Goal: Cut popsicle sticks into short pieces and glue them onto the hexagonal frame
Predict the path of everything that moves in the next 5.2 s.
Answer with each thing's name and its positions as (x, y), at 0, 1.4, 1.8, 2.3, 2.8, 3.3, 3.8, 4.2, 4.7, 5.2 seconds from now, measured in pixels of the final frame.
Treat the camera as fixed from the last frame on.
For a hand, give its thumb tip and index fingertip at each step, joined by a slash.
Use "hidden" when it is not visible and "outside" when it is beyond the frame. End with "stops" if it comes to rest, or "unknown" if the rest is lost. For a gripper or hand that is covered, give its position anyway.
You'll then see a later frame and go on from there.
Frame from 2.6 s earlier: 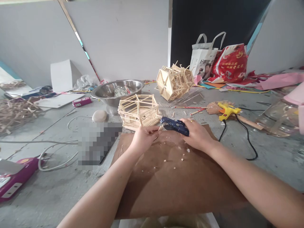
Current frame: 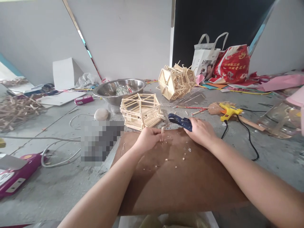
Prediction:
blue cutting pliers: (181, 122) (190, 127) stops
red and clear chopstick wrapper: hidden hidden hidden hidden (209, 81) (223, 92) (214, 94) (211, 93) (203, 94) (180, 107)
left hand: (164, 135)/(164, 140) (170, 143)/(167, 148) (170, 154)/(174, 152) (170, 151)/(174, 147) (171, 147)/(175, 145) (173, 146)/(175, 147) (172, 146)/(174, 147) (172, 147)/(175, 148) (172, 147)/(175, 148) (172, 136)/(172, 137)
right hand: (186, 128)/(189, 122) (195, 113)/(194, 112) (195, 108)/(193, 107) (195, 107)/(193, 108) (206, 86)/(204, 89) (222, 92)/(218, 91) (199, 100)/(198, 103) (195, 101)/(195, 105) (195, 97)/(194, 102) (173, 115)/(171, 124)

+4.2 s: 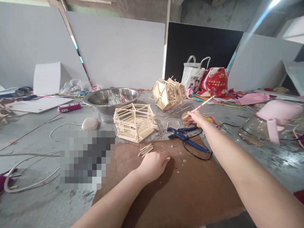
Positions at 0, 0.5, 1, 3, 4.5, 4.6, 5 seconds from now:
long wooden chopstick: hidden hidden hidden (227, 116) (267, 114) (264, 117) (183, 131)
long wooden chopstick: hidden hidden hidden hidden (268, 118) (265, 121) (187, 129)
red and clear chopstick wrapper: (200, 106) (194, 107) (175, 119) (175, 137) hidden hidden hidden
left hand: (168, 159)/(170, 160) (168, 158)/(170, 160) (168, 148)/(167, 148) (165, 146)/(158, 157) (172, 156)/(170, 160) (171, 152)/(170, 155) (167, 146)/(167, 149)
right hand: (188, 113)/(187, 116) (187, 109)/(187, 114) (169, 127)/(167, 136) (244, 106)/(229, 111) (215, 110)/(231, 113) (211, 112)/(226, 116) (181, 112)/(174, 118)

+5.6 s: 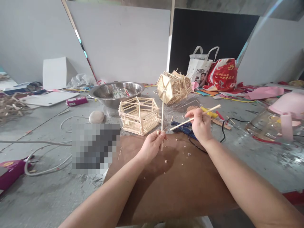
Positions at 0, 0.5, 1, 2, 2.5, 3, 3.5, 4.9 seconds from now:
long wooden chopstick: (162, 120) (163, 121) (172, 120) (166, 122) (169, 122) (174, 122) stops
long wooden chopstick: (195, 118) (165, 125) stops
short wooden stick piece: (158, 134) hidden hidden (168, 147) stops
left hand: (166, 132)/(166, 141) (167, 133)/(168, 143) (171, 139)/(177, 144) (169, 147)/(170, 146) (169, 148)/(169, 151) stops
right hand: (195, 111)/(184, 118) (172, 127)/(166, 125) (169, 133)/(170, 134) (168, 143)/(166, 145) (169, 144)/(168, 145) (172, 145)/(169, 144) (171, 145)/(169, 145) (206, 126)/(207, 127)

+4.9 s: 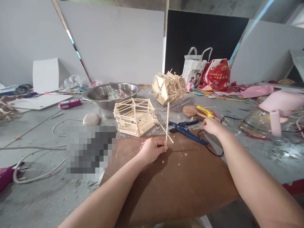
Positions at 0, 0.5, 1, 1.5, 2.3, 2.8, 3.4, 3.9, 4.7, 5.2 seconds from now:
blue cutting pliers: (184, 130) (184, 130) (183, 131) (186, 114) (179, 116) (180, 119) (167, 130) (165, 132) (166, 132) (167, 135)
long wooden chopstick: (168, 124) (167, 124) (167, 124) (166, 122) (165, 120) (159, 116) (156, 108) (165, 109) (170, 111) (165, 118)
short wooden stick piece: (165, 146) (165, 146) (165, 146) (164, 144) (165, 144) (159, 137) hidden hidden hidden hidden
left hand: (167, 148)/(167, 151) (167, 148)/(167, 151) (166, 148)/(166, 152) (167, 145)/(169, 148) (169, 145)/(170, 150) (162, 141)/(163, 146) (152, 134)/(153, 140) (151, 134)/(154, 137) (157, 136)/(159, 139) (158, 138)/(159, 143)
right hand: (202, 126)/(203, 127) (218, 123)/(213, 123) (190, 137)/(192, 134) (188, 118)/(194, 119) (185, 135)/(175, 125) (179, 132)/(176, 127) (175, 139)/(171, 126) (174, 141)/(170, 127) (172, 138)/(172, 131) (169, 140)/(177, 140)

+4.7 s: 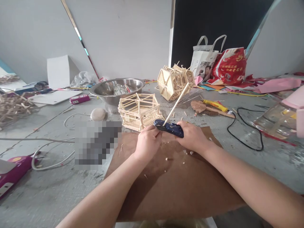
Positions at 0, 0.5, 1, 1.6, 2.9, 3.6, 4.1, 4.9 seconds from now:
blue cutting pliers: (171, 129) (171, 131) (175, 140) (176, 139) (180, 135) stops
long wooden chopstick: (175, 106) (170, 114) (171, 122) (170, 123) hidden (170, 119) (166, 134) (168, 129)
short wooden stick piece: hidden hidden hidden hidden (163, 134) (160, 131) (158, 129) (170, 142)
left hand: (161, 132)/(163, 135) (162, 134)/(163, 139) (164, 139)/(164, 144) (163, 139)/(163, 144) (168, 135)/(167, 138) (149, 138)/(149, 142) (161, 131)/(159, 139) (173, 143)/(171, 146)
right hand: (176, 135)/(177, 127) (173, 137)/(181, 137) (171, 132)/(186, 148) (170, 130)/(186, 149) (174, 116)/(172, 118) (177, 121)/(175, 122) (175, 127)/(170, 130) (168, 135)/(167, 138)

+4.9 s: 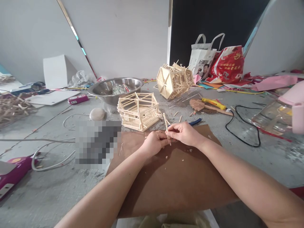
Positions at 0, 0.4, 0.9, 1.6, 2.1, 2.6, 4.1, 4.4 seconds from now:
blue cutting pliers: (194, 123) (194, 123) (194, 123) (185, 132) (182, 120) (171, 128) (181, 144) (181, 144)
long wooden chopstick: (167, 127) (168, 128) (171, 127) (169, 126) (162, 115) (167, 113) (171, 128) (171, 129)
short wooden stick piece: (169, 140) (168, 140) (169, 140) (168, 138) (159, 128) hidden hidden hidden
left hand: (172, 141)/(170, 145) (171, 142)/(170, 145) (171, 141)/(171, 144) (170, 139)/(171, 140) (158, 131)/(158, 140) (158, 130)/(159, 133) (165, 141)/(164, 147) (164, 141)/(164, 148)
right hand: (167, 134)/(166, 136) (169, 135)/(170, 138) (170, 136)/(171, 138) (194, 142)/(184, 123) (190, 129)/(186, 118) (180, 137)/(177, 126) (174, 136)/(185, 150) (174, 135)/(184, 149)

